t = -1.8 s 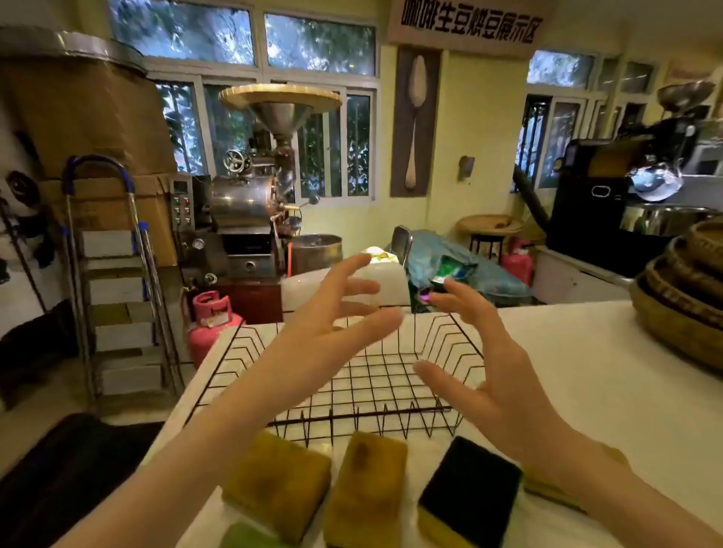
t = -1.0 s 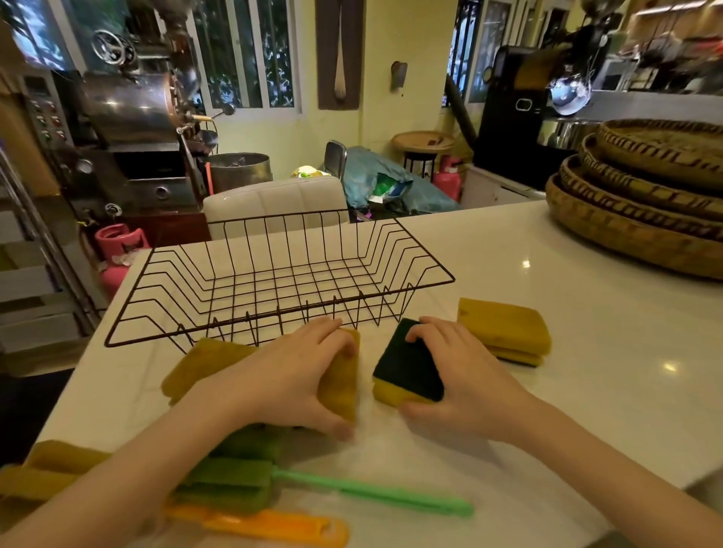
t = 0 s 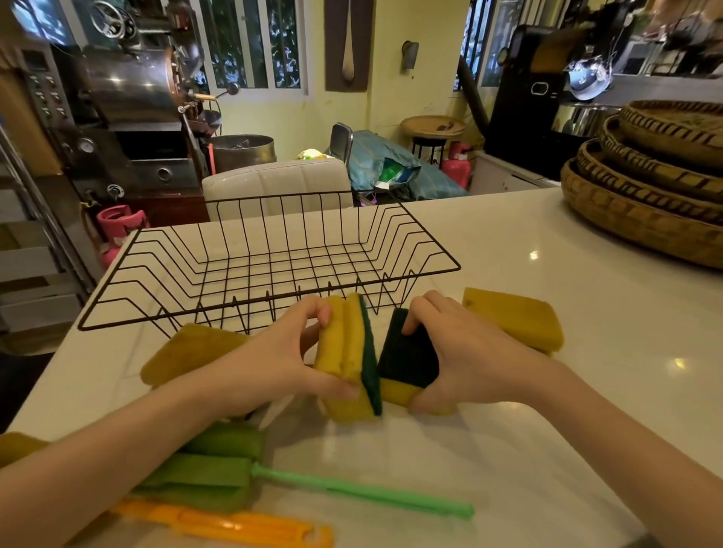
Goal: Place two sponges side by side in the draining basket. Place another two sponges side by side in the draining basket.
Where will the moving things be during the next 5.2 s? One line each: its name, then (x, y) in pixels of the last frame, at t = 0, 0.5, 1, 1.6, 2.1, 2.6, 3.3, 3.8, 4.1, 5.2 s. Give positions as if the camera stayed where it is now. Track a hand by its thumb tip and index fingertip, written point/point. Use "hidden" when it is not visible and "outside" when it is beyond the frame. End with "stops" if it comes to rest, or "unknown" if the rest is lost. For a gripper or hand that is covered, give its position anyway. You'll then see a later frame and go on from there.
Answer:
yellow sponge with green scouring pad: (348, 356) (337, 357) (349, 366) (349, 364) (339, 255) (317, 217) (315, 241) (319, 247) (320, 246) (315, 250)
yellow sponge with dark green scouring pad: (411, 362) (409, 362) (410, 360) (416, 362) (424, 242) (365, 204) (352, 232) (356, 241) stops
left hand: (356, 395)/(337, 331) (332, 401)/(323, 351) (376, 409)/(396, 327) (357, 407)/(387, 341) (358, 297)/(393, 228) (328, 236)/(340, 195) (328, 257)/(329, 221) (335, 260)/(333, 223) (336, 260)/(333, 225) (503, 339)/(519, 291)
right hand: (402, 407)/(398, 329) (402, 406)/(396, 331) (403, 408)/(394, 329) (403, 400)/(393, 332) (428, 290)/(396, 218) (367, 231)/(347, 188) (354, 257)/(340, 220) (359, 265)/(343, 230) (355, 263)/(341, 230) (516, 357)/(515, 290)

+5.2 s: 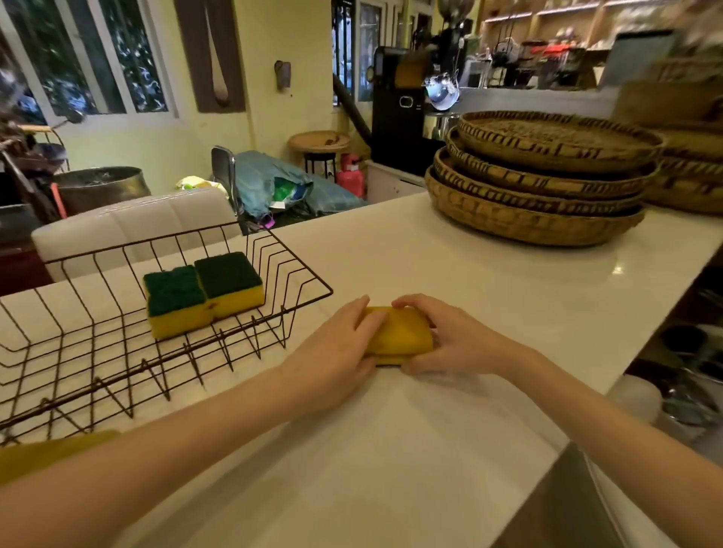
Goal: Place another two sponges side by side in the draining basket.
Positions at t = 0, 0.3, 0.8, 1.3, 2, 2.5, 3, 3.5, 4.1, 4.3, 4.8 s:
yellow sponge with green scouring pad: (398, 334) (389, 330) (335, 373) (317, 403) (252, 417) (231, 419) (234, 419) (237, 419) (221, 438) (228, 443) (219, 425)
yellow sponge with green scouring pad: (45, 454) (45, 454) (45, 454) (45, 454) (67, 487) (76, 482) (87, 468) (111, 460) (123, 473) (118, 472) (97, 480)
left hand: (383, 354)/(390, 302) (385, 352)/(386, 306) (345, 403)/(350, 381) (294, 403)/(291, 371) (92, 539)/(127, 417) (83, 516)/(130, 387) (62, 517)/(26, 443) (31, 538)/(28, 476) (190, 427)/(98, 430) (172, 451)/(107, 413) (113, 491)/(88, 441)
right hand: (398, 367)/(389, 301) (392, 340)/(389, 282) (295, 380)/(307, 301) (264, 366)/(287, 345) (202, 393)/(221, 358) (174, 402)/(199, 362) (181, 400)/(204, 362) (187, 397)/(196, 359) (214, 489)/(175, 422) (222, 489)/(181, 430) (224, 466)/(163, 421)

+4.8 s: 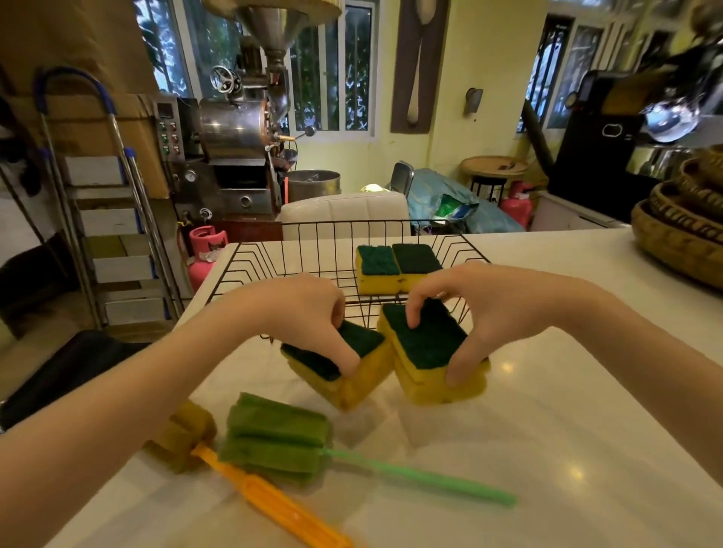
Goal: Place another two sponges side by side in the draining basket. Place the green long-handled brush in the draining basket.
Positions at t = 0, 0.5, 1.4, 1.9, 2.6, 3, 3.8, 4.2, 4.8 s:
yellow sponge with green scouring pad: (433, 350) (380, 214) (334, 263) (334, 267) stops
yellow sponge with green scouring pad: (339, 359) (309, 225) (289, 272) stops
green long-handled sponge brush: (361, 461) (361, 461) (361, 461) (361, 461) (361, 461) (361, 461) (361, 461) (365, 420) (366, 247)
left hand: (360, 364)/(346, 331) (313, 237)/(323, 196) (287, 286)/(300, 262) (296, 282)/(308, 260) (304, 287)/(309, 266) (308, 264)/(316, 218) (322, 487)/(348, 395) (330, 446)/(350, 378) (343, 258)/(339, 220)
right hand: (436, 377)/(403, 330) (394, 231)/(366, 194) (331, 277)/(321, 250) (329, 277)/(319, 254) (331, 283)/(320, 258) (321, 257)/(306, 211) (385, 484)/(364, 420) (394, 435)/(380, 423) (389, 244)/(373, 236)

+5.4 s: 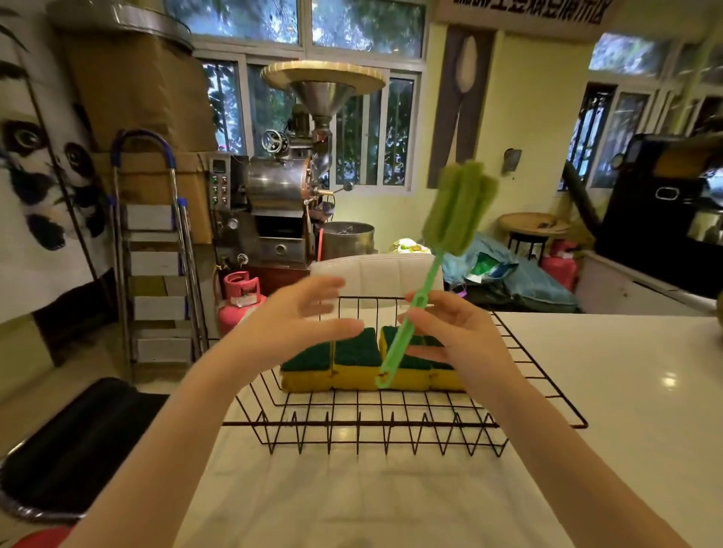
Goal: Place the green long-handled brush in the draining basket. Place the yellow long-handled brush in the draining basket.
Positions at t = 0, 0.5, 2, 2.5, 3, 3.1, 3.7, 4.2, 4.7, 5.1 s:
green long-handled sponge brush: (433, 275) (389, 319) (397, 395) stops
yellow sponge brush with long orange handle: outside outside outside outside outside outside (274, 539) (400, 385) (423, 291) (427, 286)
left hand: (373, 327)/(356, 275) (338, 348)/(348, 337) (368, 371)/(350, 383) (326, 386)/(346, 333) outside/(187, 543) outside/(184, 543) (201, 529)/(227, 426) (355, 356)/(374, 288) (388, 334)/(396, 311) (391, 323)/(396, 270)
right hand: (408, 315)/(401, 298) (427, 295)/(419, 281) (438, 393)/(427, 363) (302, 491)/(287, 361) outside outside outside/(213, 544) (370, 366)/(368, 378) (423, 285)/(409, 288) (429, 284)/(413, 280)

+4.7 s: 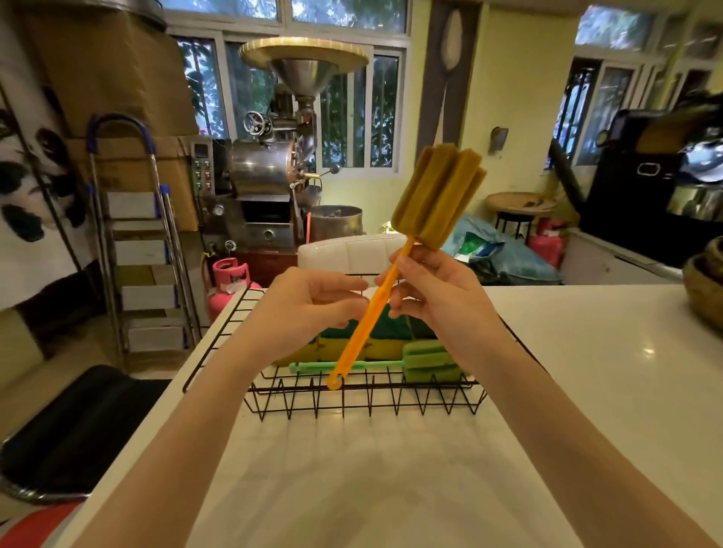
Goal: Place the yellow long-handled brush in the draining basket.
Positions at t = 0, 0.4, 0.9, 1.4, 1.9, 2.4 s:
yellow sponge brush with long orange handle: (399, 262) (403, 257) (381, 275) (366, 339) (345, 386) (346, 388)
left hand: (366, 303)/(374, 282) (367, 291)/(371, 241) (349, 278)/(381, 247) (329, 352)/(330, 316) (314, 375)/(325, 356) (313, 373)/(326, 364)
right hand: (397, 255)/(385, 258) (401, 253)/(387, 250) (381, 271)/(368, 261) (426, 324)/(412, 326) (404, 364)/(399, 377) (413, 327)/(400, 338)

